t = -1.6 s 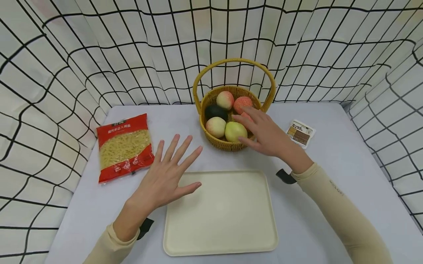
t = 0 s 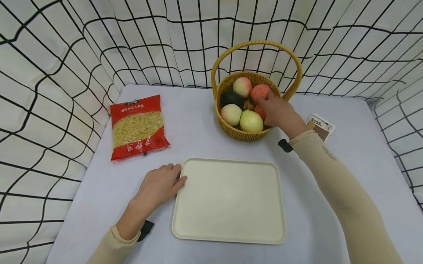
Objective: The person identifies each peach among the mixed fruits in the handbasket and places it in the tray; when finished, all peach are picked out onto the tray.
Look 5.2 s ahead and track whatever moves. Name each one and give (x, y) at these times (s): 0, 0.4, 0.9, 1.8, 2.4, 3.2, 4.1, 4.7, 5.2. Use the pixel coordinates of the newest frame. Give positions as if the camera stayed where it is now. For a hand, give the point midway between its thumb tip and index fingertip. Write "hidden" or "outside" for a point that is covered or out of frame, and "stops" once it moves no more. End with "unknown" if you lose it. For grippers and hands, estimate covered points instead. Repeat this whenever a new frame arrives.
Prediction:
speckled pink peach: (262, 111) (261, 111) (261, 110) (263, 106) (264, 105) (261, 108) (256, 111) (250, 115) (245, 121)
right hand: (252, 111) (252, 110) (253, 110) (251, 108) (251, 106) (247, 109) (241, 112) (234, 117) (229, 123)

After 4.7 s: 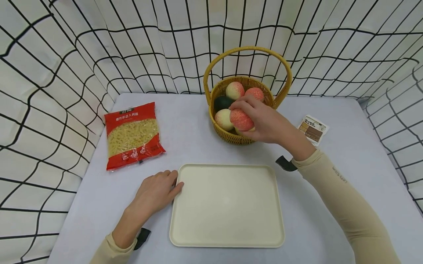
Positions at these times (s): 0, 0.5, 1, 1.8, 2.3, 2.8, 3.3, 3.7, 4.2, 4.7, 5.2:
speckled pink peach: (242, 119) (238, 125) (233, 132) (224, 142) (216, 151) (208, 161) (205, 168) (204, 172) (202, 175) stops
right hand: (227, 121) (223, 127) (218, 134) (210, 144) (202, 153) (195, 163) (192, 170) (190, 172) (190, 176) (188, 177) (183, 181)

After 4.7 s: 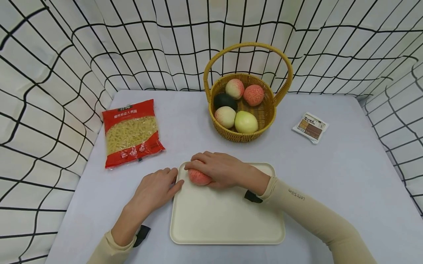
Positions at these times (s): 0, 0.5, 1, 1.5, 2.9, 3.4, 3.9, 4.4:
right hand: (188, 175) (184, 179) (183, 167) (193, 141) (237, 94) stops

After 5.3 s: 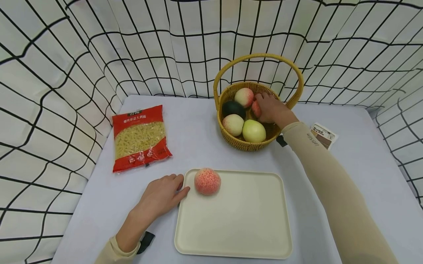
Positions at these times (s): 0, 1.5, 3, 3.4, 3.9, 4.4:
speckled orange-pink peach: (260, 108) (259, 108) (257, 115) (256, 118) (247, 126) (243, 135)
right hand: (248, 107) (247, 108) (244, 115) (242, 119) (233, 126) (229, 135)

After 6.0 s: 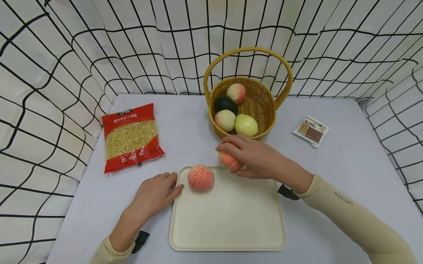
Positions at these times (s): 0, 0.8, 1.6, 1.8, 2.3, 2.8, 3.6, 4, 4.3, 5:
speckled orange-pink peach: (231, 159) (232, 166) (235, 171) (235, 173) (236, 175) stops
right hand: (217, 161) (219, 168) (222, 172) (223, 173) (223, 174) (224, 176) (222, 179) (222, 179) (222, 177) (224, 164)

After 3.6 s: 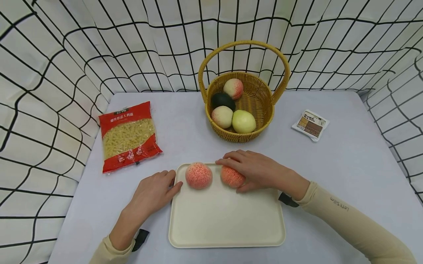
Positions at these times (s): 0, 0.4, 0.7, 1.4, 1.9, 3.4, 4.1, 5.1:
right hand: (219, 176) (219, 176) (220, 174) (221, 162) (220, 145) (226, 97) (225, 90) (220, 92)

